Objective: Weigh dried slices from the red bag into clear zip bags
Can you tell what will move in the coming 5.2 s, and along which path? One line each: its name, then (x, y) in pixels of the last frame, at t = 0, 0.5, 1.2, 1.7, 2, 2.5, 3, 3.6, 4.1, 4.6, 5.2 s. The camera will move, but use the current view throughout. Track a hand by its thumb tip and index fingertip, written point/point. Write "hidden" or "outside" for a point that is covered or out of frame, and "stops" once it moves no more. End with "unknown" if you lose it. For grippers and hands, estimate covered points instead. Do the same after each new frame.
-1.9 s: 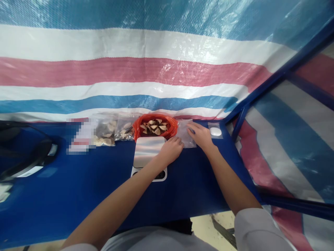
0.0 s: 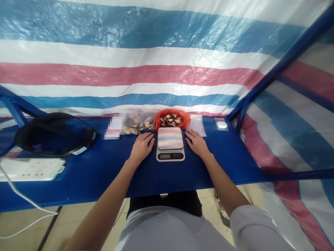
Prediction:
clear zip bag for dried slices: (148, 121) (148, 121) (148, 121) (148, 121) (148, 121) (148, 121) (140, 116) (167, 133) stops
left hand: (153, 139)/(155, 135) (154, 143)/(154, 134) (154, 142)/(154, 134) (151, 125)/(153, 118) (151, 125)/(154, 117) (151, 124)/(154, 120) (147, 121)/(145, 115) (164, 138)/(164, 131) (155, 130)/(156, 129) (163, 126)/(163, 128) (169, 124)/(168, 128)
right hand: (186, 138)/(184, 133) (185, 139)/(183, 133) (186, 139)/(183, 134) (186, 137)/(183, 132) (186, 137)/(183, 133) (186, 137)/(183, 133) (187, 135)/(183, 132) (174, 126)/(172, 118) (173, 124)/(174, 123) (167, 123)/(167, 122) (167, 122)/(166, 122)

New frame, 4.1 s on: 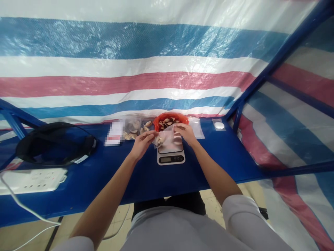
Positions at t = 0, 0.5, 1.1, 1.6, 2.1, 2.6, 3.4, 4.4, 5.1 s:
left hand: (155, 135)/(156, 133) (163, 130)/(163, 132) (168, 128)/(167, 132) (169, 126)/(166, 130) (169, 129)/(166, 132) (168, 132)/(165, 134) (168, 130)/(166, 133) (166, 132)/(164, 134) (163, 129)/(159, 133)
right hand: (172, 128)/(173, 127) (166, 127)/(167, 126) (166, 126)/(165, 126) (166, 133)/(165, 131) (168, 132)/(166, 133) (168, 132)/(168, 134) (166, 134)/(165, 135) (167, 133)/(165, 135) (169, 131)/(167, 133)

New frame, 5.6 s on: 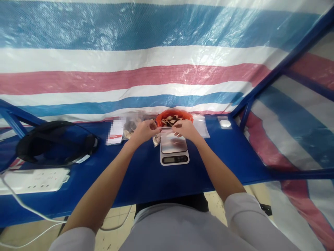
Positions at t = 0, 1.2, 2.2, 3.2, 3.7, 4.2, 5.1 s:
clear zip bag for dried slices: (165, 137) (162, 133) (163, 121) (173, 109) (176, 108) (173, 109) (169, 109)
left hand: (160, 129)/(155, 131) (166, 134)/(164, 122) (163, 127)/(159, 122) (171, 109)/(168, 104) (174, 107)/(172, 108) (175, 101)/(173, 103) (166, 101)/(163, 104)
right hand: (172, 129)/(171, 130) (160, 126)/(161, 127) (173, 116)/(171, 120) (183, 109)/(181, 112) unknown

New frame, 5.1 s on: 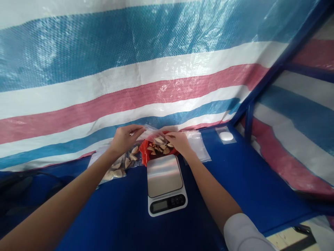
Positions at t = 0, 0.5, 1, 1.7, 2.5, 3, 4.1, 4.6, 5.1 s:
clear zip bag for dried slices: (155, 135) (154, 132) (159, 129) (149, 135) (152, 156) (158, 175) (159, 179) (163, 174) (187, 163)
left hand: (146, 129)/(145, 130) (147, 127)/(146, 128) (152, 124)/(151, 126) (140, 129)/(140, 131) (139, 155)/(141, 151) (141, 168)/(146, 162) (157, 165)/(158, 163) (160, 160)/(162, 158) (180, 156)/(180, 157)
right hand: (166, 136)/(164, 137) (165, 135)/(163, 136) (171, 133)/(170, 134) (162, 139)/(160, 139) (165, 146)/(166, 139) (167, 159)/(169, 154) (167, 164)/(167, 158) (176, 156)/(177, 146) (192, 146)/(191, 142)

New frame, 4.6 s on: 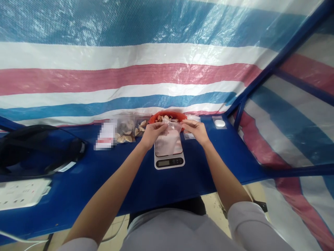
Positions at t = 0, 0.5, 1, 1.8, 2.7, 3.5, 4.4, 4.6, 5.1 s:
clear zip bag for dried slices: (169, 138) (187, 134) (197, 126) stops
left hand: (170, 125)/(169, 127) (184, 127)/(183, 129) (201, 134)/(200, 130) (198, 137)/(198, 134) (196, 135)/(196, 133) (194, 135)/(193, 132) (175, 137)/(174, 133) (158, 140)/(158, 135) (149, 146)/(149, 139)
right hand: (182, 125)/(181, 121) (193, 121)/(192, 120) (199, 114)/(199, 114) (197, 118)/(193, 115) (196, 122)/(190, 120) (187, 123)/(183, 121) (190, 138)/(187, 133) (187, 142)/(184, 136) (184, 143)/(181, 137)

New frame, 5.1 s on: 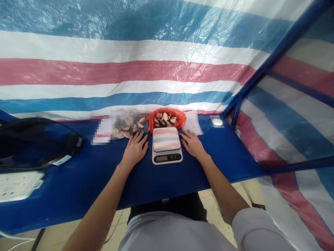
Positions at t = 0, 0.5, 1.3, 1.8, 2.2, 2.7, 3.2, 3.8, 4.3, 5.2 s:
clear zip bag with dried slices: (123, 125) (123, 125) (123, 125) (123, 125) (123, 125) (124, 123) (122, 122) (158, 127) (156, 132) (160, 133)
left hand: (147, 142)/(147, 136) (147, 143)/(147, 136) (147, 142)/(148, 136) (129, 136)/(133, 126) (131, 135)/(136, 128) (133, 133)/(136, 132) (133, 129)/(134, 127) (155, 133)/(154, 130) (145, 129)/(144, 130) (161, 126)/(160, 129)
right hand: (182, 140)/(179, 135) (182, 140)/(178, 134) (183, 139)/(179, 134) (182, 138)/(178, 133) (182, 138)/(178, 134) (182, 139)/(178, 134) (182, 136)/(177, 132) (165, 126)/(163, 119) (166, 124)/(166, 124) (161, 123)/(159, 123)

